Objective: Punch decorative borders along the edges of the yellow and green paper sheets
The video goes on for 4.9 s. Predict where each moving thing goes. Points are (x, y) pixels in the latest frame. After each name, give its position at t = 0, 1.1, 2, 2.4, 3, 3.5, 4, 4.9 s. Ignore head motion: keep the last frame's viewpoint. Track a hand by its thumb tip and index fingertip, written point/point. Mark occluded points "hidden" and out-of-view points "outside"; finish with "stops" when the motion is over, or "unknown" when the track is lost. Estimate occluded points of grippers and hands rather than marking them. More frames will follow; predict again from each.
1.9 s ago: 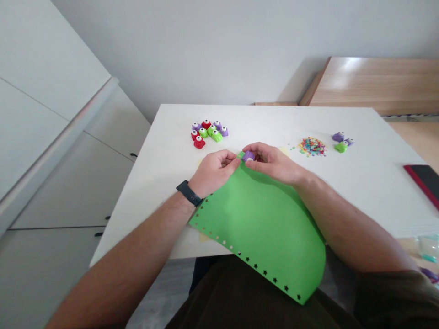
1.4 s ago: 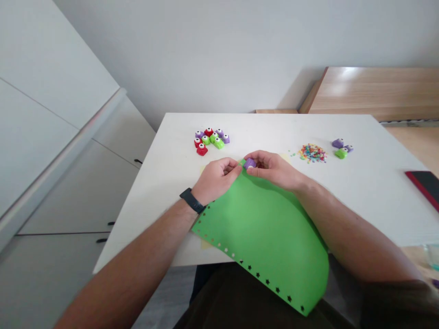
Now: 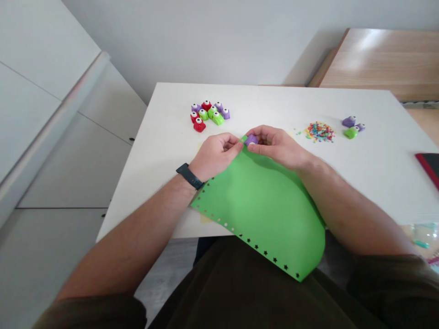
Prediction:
green paper sheet: (264, 207) (263, 202) (260, 199) (258, 196) (260, 207) stops
purple craft punch: (252, 141) (267, 129) (318, 114) (311, 118) (280, 123) (213, 128) stops
left hand: (248, 146)/(243, 148) (246, 145)/(242, 147) (241, 141)/(238, 144) (238, 139)/(234, 141) (240, 142)/(237, 146) (239, 143)/(237, 149) stops
right hand: (248, 149)/(246, 140) (262, 137)/(263, 126) (319, 116)/(319, 112) (314, 118)/(310, 115) (282, 123)/(278, 120) (229, 124)/(227, 115) (224, 123)/(226, 117) (219, 119)/(219, 115)

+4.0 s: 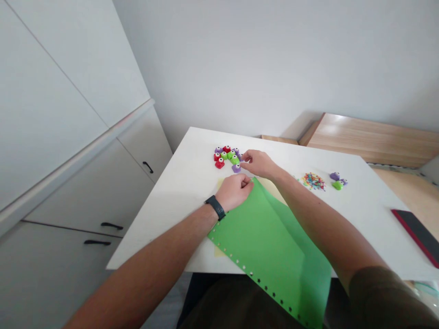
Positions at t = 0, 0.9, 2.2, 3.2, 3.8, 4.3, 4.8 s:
green craft punch: (235, 160) (234, 159) (269, 175) (268, 176) (266, 177) (257, 169) (242, 167)
right hand: (241, 164)/(243, 160) (236, 161)/(236, 157) (271, 173)/(270, 171) (267, 182)/(265, 173) (265, 183)/(264, 173) (256, 174)/(257, 167) (241, 163)/(243, 169)

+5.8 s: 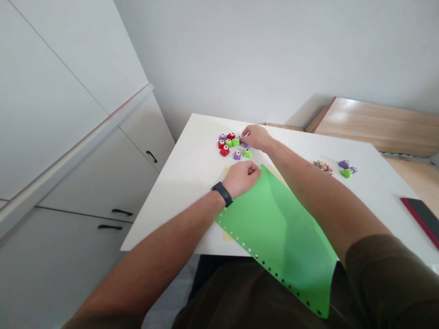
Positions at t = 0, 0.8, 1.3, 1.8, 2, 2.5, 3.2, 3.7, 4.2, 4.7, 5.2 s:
green paper sheet: (276, 232) (277, 235) (277, 236) (277, 237) (277, 237) (276, 238) (278, 237) (282, 226) (284, 228) stops
red craft punch: (231, 136) (231, 136) (231, 136) (231, 136) (231, 136) (230, 136) (254, 126) (277, 159) stops
right hand: (242, 139)/(243, 137) (242, 140)/(242, 138) (246, 135)/(245, 138) (241, 141)/(242, 139) (242, 140)/(242, 137) (232, 137)/(232, 134) (260, 125)/(259, 125) (276, 163)/(277, 153) (276, 170)/(274, 156) (281, 165)/(277, 158) (281, 165)/(277, 155)

